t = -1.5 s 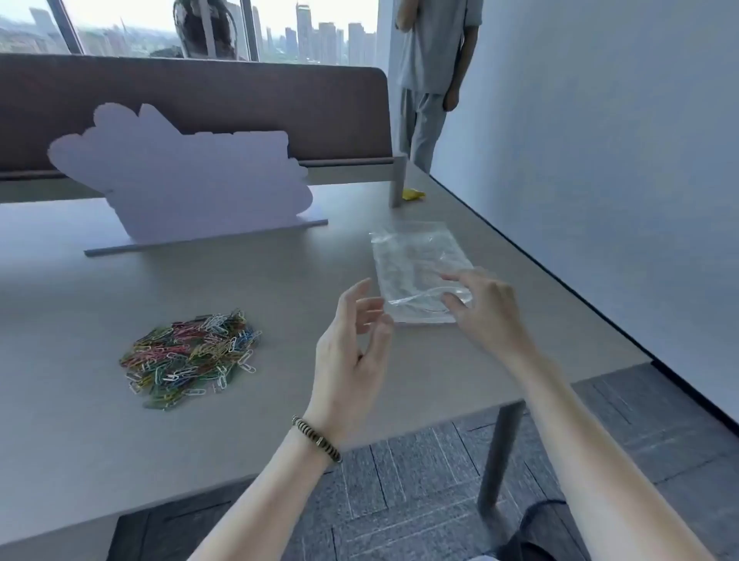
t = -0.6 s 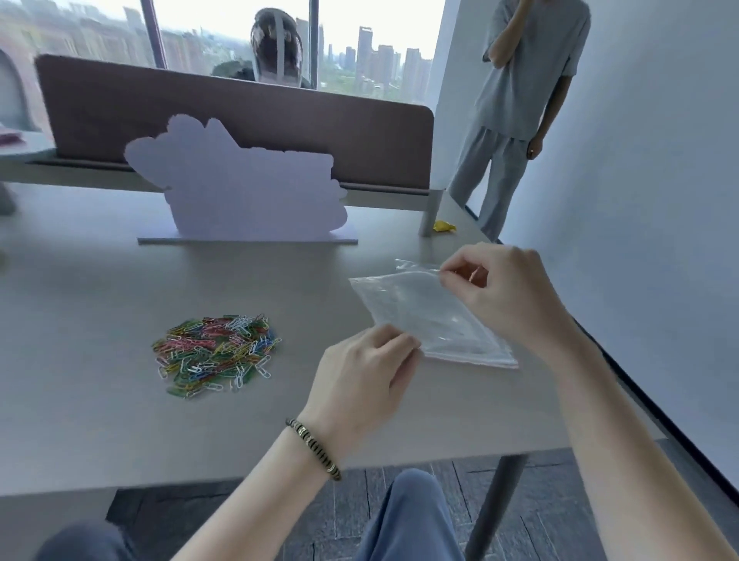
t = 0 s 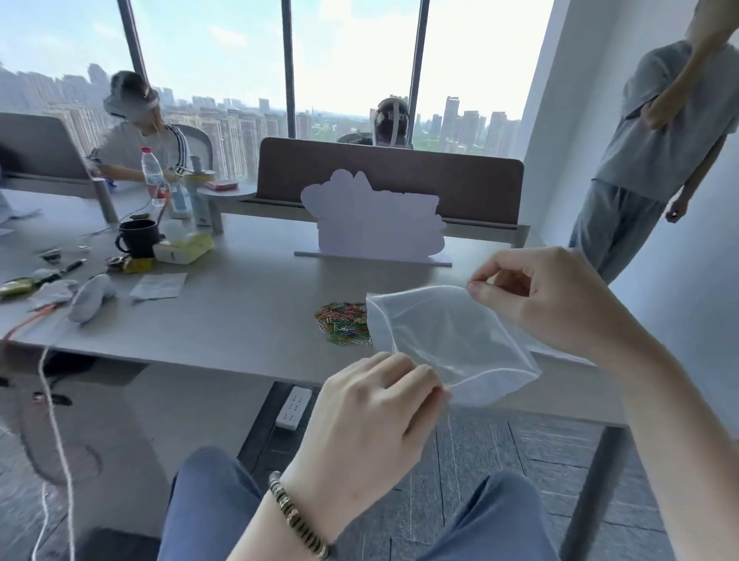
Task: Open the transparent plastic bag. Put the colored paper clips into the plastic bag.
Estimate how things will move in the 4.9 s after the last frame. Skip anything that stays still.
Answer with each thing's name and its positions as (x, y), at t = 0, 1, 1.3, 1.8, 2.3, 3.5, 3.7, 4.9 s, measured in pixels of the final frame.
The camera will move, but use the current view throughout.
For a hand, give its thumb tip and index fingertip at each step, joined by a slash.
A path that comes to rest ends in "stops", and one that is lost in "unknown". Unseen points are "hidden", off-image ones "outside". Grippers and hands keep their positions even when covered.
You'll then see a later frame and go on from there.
transparent zip bag: (450, 345) (340, 486) (343, 468) (338, 431) (348, 426) (339, 428) (338, 428) (320, 426)
pile of colored paper clips: (344, 322) (344, 322) (344, 322) (346, 323) (337, 331) (335, 336) (330, 333) (320, 331)
left hand: (440, 378)/(425, 398) (331, 464)/(326, 475) (339, 442)/(333, 453) (332, 423)/(325, 438) (345, 418)/(339, 431) (335, 415)/(330, 427) (330, 411)/(325, 425) (312, 405)/(308, 417)
right hand: (471, 289)/(472, 300) (352, 387)/(353, 390) (378, 330)/(388, 322) (358, 310)/(366, 306) (363, 318)/(363, 316) (374, 340)/(368, 338) (356, 351)/(346, 353) (338, 369)/(324, 369)

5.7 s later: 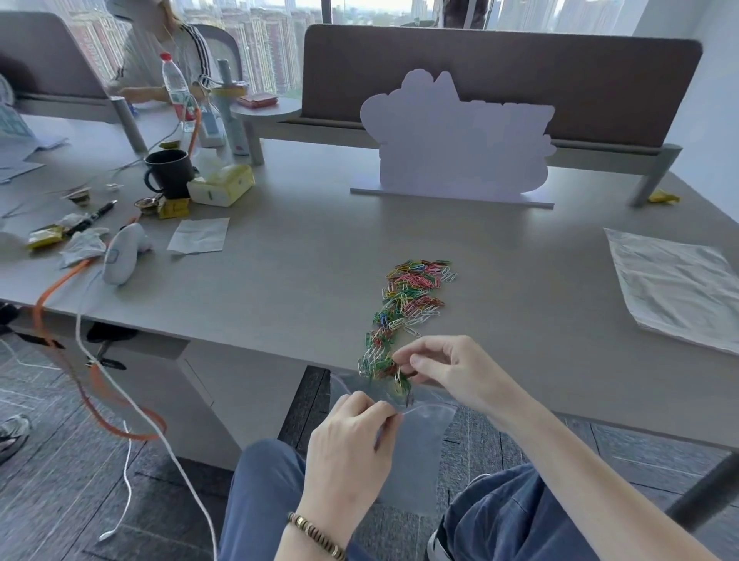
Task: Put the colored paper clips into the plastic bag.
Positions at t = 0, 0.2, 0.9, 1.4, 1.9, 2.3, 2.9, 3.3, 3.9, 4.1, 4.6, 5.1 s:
transparent zip bag: (406, 445) (405, 445) (401, 443) (397, 437) (400, 436) (397, 438) (400, 441) (398, 442) (393, 441) (393, 443) (386, 440) (384, 440)
pile of colored paper clips: (402, 315) (404, 310) (404, 310) (397, 312) (384, 332) (386, 345) (389, 340) (380, 343) (374, 344) (370, 343) stops
left hand: (397, 417)/(391, 428) (400, 414)/(391, 426) (392, 414)/(385, 426) (389, 410)/(383, 423) (390, 411)/(383, 426) (388, 413)/(383, 425) (393, 417)/(387, 426) (386, 412)/(382, 424) (384, 411)/(378, 421) (382, 410)/(376, 422) (378, 407)/(372, 419) (375, 407)/(371, 417)
right hand: (415, 360)/(397, 360) (431, 341)/(415, 343) (459, 279)/(455, 276) (388, 266)/(389, 259) (373, 300)/(359, 298) (367, 296)/(353, 335) (436, 318)/(427, 332) (410, 338)/(400, 356) (404, 334)/(393, 347) (395, 346)/(382, 368) (407, 313)/(398, 327) (408, 318)/(393, 339)

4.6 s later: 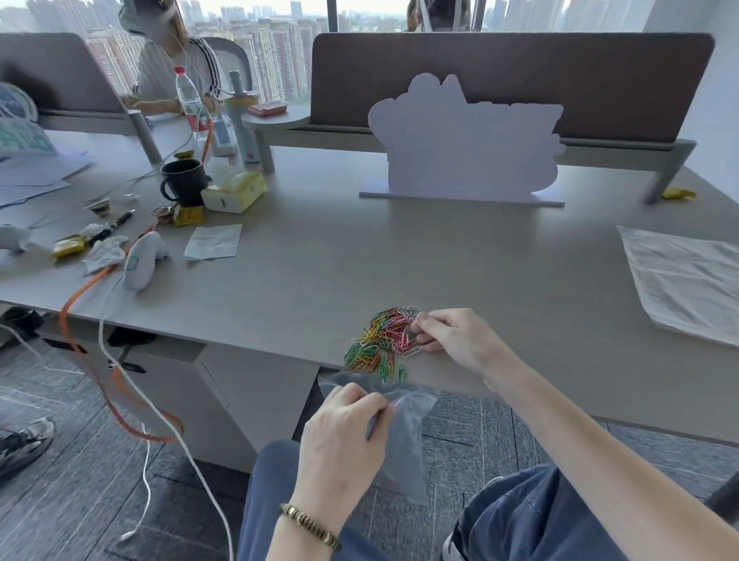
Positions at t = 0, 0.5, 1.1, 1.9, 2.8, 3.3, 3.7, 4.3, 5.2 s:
transparent zip bag: (400, 440) (398, 440) (393, 439) (386, 439) (375, 436) (371, 434) (364, 434) (358, 439) (351, 439)
pile of colored paper clips: (382, 342) (378, 341) (376, 341) (366, 341) (357, 345) (353, 338) (354, 339) (341, 347) (333, 343)
left hand: (391, 408)/(385, 419) (387, 407)/(384, 417) (383, 406)/(380, 415) (375, 403)/(368, 414) (364, 402)/(361, 411) (358, 402)/(355, 412) (355, 398)/(351, 409) (348, 404)/(350, 409) (343, 403)/(346, 409)
right hand: (418, 314)/(409, 328) (418, 319)/(405, 341) (419, 302)/(407, 322) (389, 334)/(377, 365) (383, 321)/(371, 343) (399, 309)/(388, 328) (403, 313)/(377, 310) (379, 340)/(358, 346) (361, 347)/(348, 357)

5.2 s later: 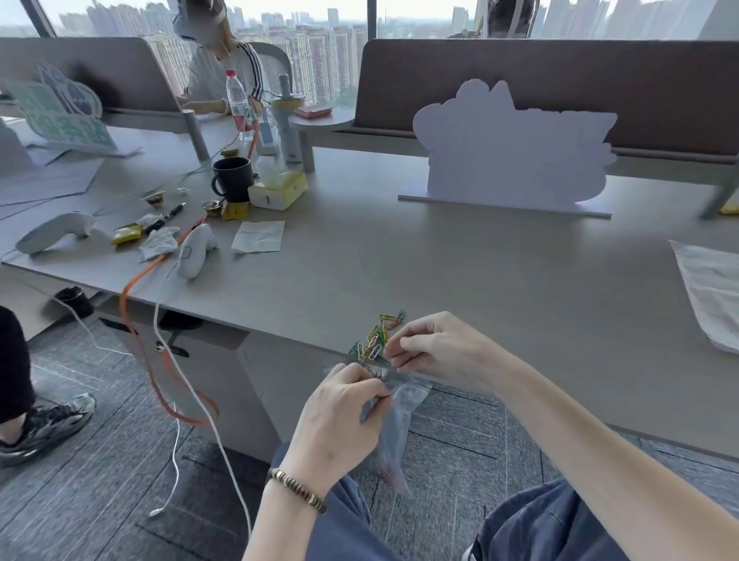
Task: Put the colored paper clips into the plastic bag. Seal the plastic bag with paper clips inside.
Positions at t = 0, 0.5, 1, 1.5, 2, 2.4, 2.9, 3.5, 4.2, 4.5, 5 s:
transparent zip bag: (393, 435) (384, 433) (378, 430) (377, 427) (373, 429) (367, 445) (403, 431) (488, 353) (544, 257) (510, 249) (493, 220)
pile of colored paper clips: (376, 340) (373, 344) (357, 348) (356, 347) (377, 397) (400, 454) (442, 558) (468, 452) (521, 352) (488, 326) (503, 240)
left hand: (386, 399)/(389, 406) (378, 398)/(377, 405) (370, 395)/(372, 400) (369, 393)/(370, 399) (364, 395)/(365, 400) (360, 394)/(352, 401) (349, 397)/(329, 404) (416, 251)/(438, 236) (484, 140)/(481, 138) (474, 145)/(464, 138) (464, 113)/(465, 89)
right hand: (404, 346)/(391, 355) (403, 318)/(382, 323) (388, 339)/(372, 348) (379, 335)/(355, 335) (391, 343)/(363, 342) (369, 389)/(362, 393) (408, 359)/(397, 358) (632, 273)/(631, 279) (713, 147)/(708, 122) (618, 166)/(623, 165) (564, 125)/(576, 101)

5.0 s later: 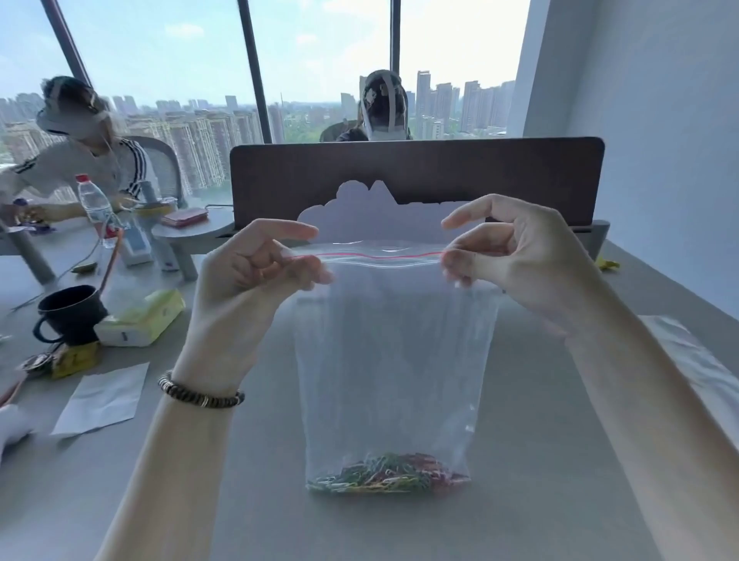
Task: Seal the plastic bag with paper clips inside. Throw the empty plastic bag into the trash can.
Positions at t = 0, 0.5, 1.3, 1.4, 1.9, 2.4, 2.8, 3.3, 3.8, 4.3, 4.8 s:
transparent zip bag: (390, 368) (399, 333) (398, 334) (398, 334) (399, 333) (397, 333) (398, 321) (382, 324) (357, 333) stops
pile of colored paper clips: (388, 474) (388, 474) (388, 474) (388, 474) (388, 474) (409, 404) (404, 402) (380, 399) stops
transparent zip bag: (695, 364) (695, 364) (695, 364) (695, 364) (695, 364) (695, 364) (695, 364) (695, 364) (634, 383) (640, 400) outside
left hand: (322, 262)/(317, 234) (356, 267)/(357, 250) (375, 268)/(372, 266) (375, 264)/(373, 263) (386, 261)/(383, 259) (391, 256)/(389, 254) (356, 244)/(357, 224) (359, 216)/(369, 183) (649, 369)/(613, 344) (639, 366)/(637, 365) outside/(733, 412)
right hand: (440, 260)/(447, 235) (441, 266)/(439, 237) (422, 257)/(427, 259) (418, 260)/(427, 261) (416, 254)/(416, 255) (407, 252)/(411, 259) (440, 239)/(439, 237) (453, 232)/(449, 210) (635, 326)/(636, 321) (736, 377)/(731, 361) outside

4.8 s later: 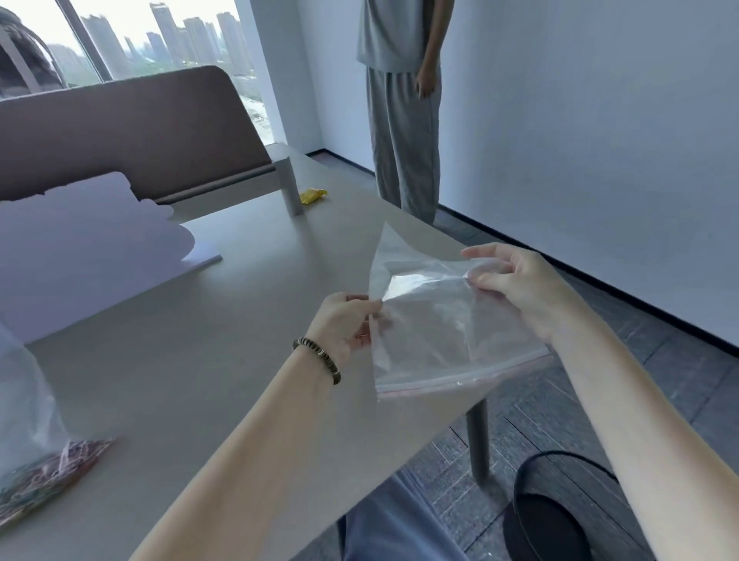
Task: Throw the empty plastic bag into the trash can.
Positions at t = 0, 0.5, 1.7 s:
transparent zip bag: (445, 322) (623, 392) (612, 541)
left hand: (381, 310)/(376, 306) (551, 372)/(551, 351) (584, 507)/(577, 480)
right hand: (465, 280)/(459, 260) (708, 398)/(694, 374) (657, 554)/(650, 524)

